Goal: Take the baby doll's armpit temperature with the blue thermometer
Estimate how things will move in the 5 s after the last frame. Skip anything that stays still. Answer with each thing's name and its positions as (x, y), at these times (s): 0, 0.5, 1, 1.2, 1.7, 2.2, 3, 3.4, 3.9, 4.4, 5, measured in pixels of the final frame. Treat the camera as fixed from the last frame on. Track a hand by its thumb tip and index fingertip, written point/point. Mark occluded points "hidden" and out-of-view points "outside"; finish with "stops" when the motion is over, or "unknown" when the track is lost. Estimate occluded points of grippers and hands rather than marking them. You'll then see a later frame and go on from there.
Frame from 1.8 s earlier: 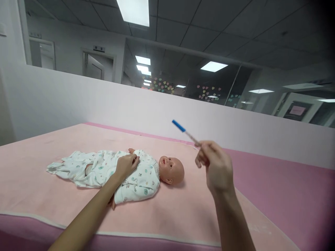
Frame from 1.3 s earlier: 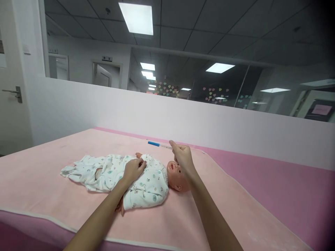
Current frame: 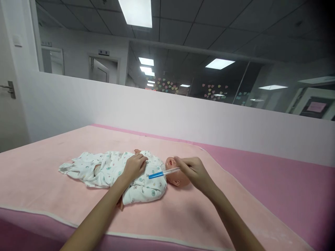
blue-tipped thermometer: (164, 173) (182, 207) (179, 203) (178, 201) hidden hidden (176, 198) (176, 198) hidden hidden hidden
left hand: (145, 161)/(149, 161) (161, 167)/(161, 169) (158, 164)/(159, 165) (158, 164)/(158, 165) (155, 165)/(156, 167) (156, 168)/(160, 168) (156, 165)/(161, 165) (157, 164)/(161, 162) (157, 164)/(161, 163) (144, 164)/(149, 165) (146, 164)/(148, 164)
right hand: (175, 161)/(185, 179) (190, 213)/(191, 223) (173, 192)/(172, 197) (185, 211)/(184, 214) (159, 164)/(155, 166) (160, 169)/(155, 166) (160, 169)/(154, 163) (160, 167)/(156, 164) (160, 168)/(156, 162) (162, 168)/(156, 165) (160, 168)/(154, 166)

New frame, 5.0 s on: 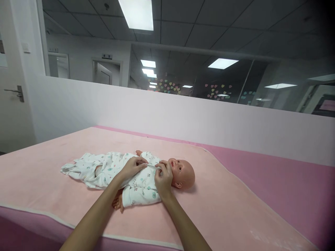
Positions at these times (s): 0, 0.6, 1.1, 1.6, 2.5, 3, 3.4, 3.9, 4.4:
left hand: (147, 165)/(148, 165) (147, 163)/(148, 165) (147, 163)/(147, 168) (140, 155)/(138, 167) (135, 168)/(134, 169) (134, 170)/(131, 172) (135, 168)/(132, 166) (135, 165)/(134, 163) (135, 171)/(135, 166)
right hand: (161, 170)/(155, 167) (161, 170)/(154, 168) (161, 171)/(154, 170) (162, 171)/(155, 171) (161, 171)/(154, 172) stops

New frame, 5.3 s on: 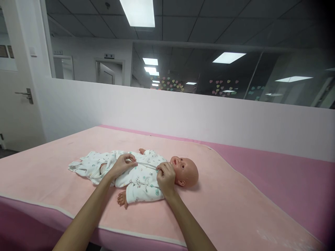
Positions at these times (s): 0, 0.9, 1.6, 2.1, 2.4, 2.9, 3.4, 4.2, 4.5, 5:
blue-tipped thermometer: hidden hidden (185, 210) (171, 179) (164, 164) (166, 163) (168, 162) (178, 173) hidden hidden
left hand: (138, 163)/(136, 162) (161, 169)/(165, 168) (155, 153)/(157, 158) (156, 153)/(156, 159) (156, 152)/(157, 159) (156, 153)/(157, 159) (156, 153)/(157, 158) (157, 154)/(159, 159) stops
right hand: (163, 170)/(157, 172) (164, 175)/(157, 173) (200, 217)/(199, 208) unknown

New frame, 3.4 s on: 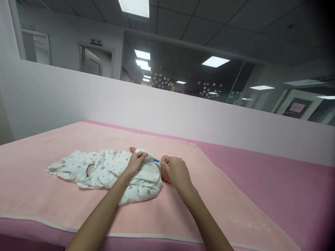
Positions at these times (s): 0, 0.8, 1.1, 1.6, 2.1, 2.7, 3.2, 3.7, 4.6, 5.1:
blue-tipped thermometer: (159, 162) (169, 172) hidden hidden hidden hidden hidden hidden hidden hidden
left hand: (147, 153)/(149, 157) (149, 153)/(151, 159) (149, 152)/(150, 158) (150, 154)/(152, 159) (149, 158)/(150, 165) (141, 153)/(139, 155) (140, 155)/(136, 159) stops
right hand: (167, 162)/(166, 168) (178, 176)/(176, 182) (155, 156)/(155, 154) (155, 158)/(156, 156) unknown

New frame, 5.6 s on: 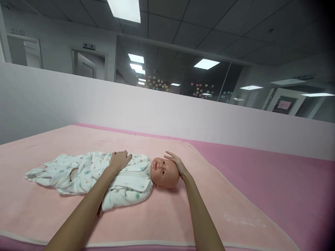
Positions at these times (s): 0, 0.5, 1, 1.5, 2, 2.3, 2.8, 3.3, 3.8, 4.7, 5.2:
blue-tipped thermometer: hidden hidden hidden hidden hidden hidden hidden hidden (149, 154) (172, 183) (172, 196)
left hand: (131, 155)/(127, 158) (131, 155)/(127, 159) (130, 155)/(127, 158) (131, 154)/(129, 154) (143, 164)/(141, 166) (140, 152)/(138, 160) (141, 155)/(143, 159) (139, 153)/(138, 159) (141, 161)/(142, 159) (147, 166)/(147, 165) (145, 167)/(146, 166)
right hand: (168, 157)/(165, 152) (169, 157)/(164, 156) (168, 157)/(164, 156) (169, 157)/(165, 154) (176, 155)/(174, 153) (159, 158)/(156, 157) (144, 161)/(139, 157) (148, 158)/(146, 161) (167, 152)/(162, 154) (180, 159)/(174, 159) (157, 188)/(156, 190)

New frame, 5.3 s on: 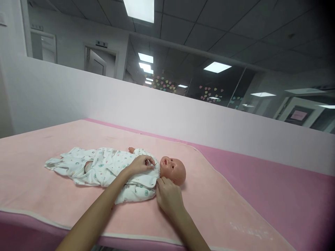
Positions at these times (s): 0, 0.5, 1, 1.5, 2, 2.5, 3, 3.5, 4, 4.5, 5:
blue-tipped thermometer: (180, 200) (178, 212) hidden hidden hidden hidden hidden hidden hidden hidden hidden
left hand: (153, 167)/(154, 166) (153, 162)/(155, 163) (151, 163)/(155, 162) (152, 163)/(154, 162) (153, 162)/(152, 160) (153, 162)/(153, 161) (151, 168)/(157, 162) (153, 163)/(155, 162) (151, 164)/(156, 162) (148, 162)/(152, 160) (147, 168)/(146, 166)
right hand: (161, 186)/(159, 187) (156, 166)/(153, 168) (154, 168)/(148, 168) (154, 167)/(148, 163) (154, 167)/(149, 166) (154, 166)/(149, 165) (154, 166)/(150, 165) (155, 167)/(149, 163) (155, 167)/(148, 163) (152, 168)/(149, 170) (152, 168)/(150, 172)

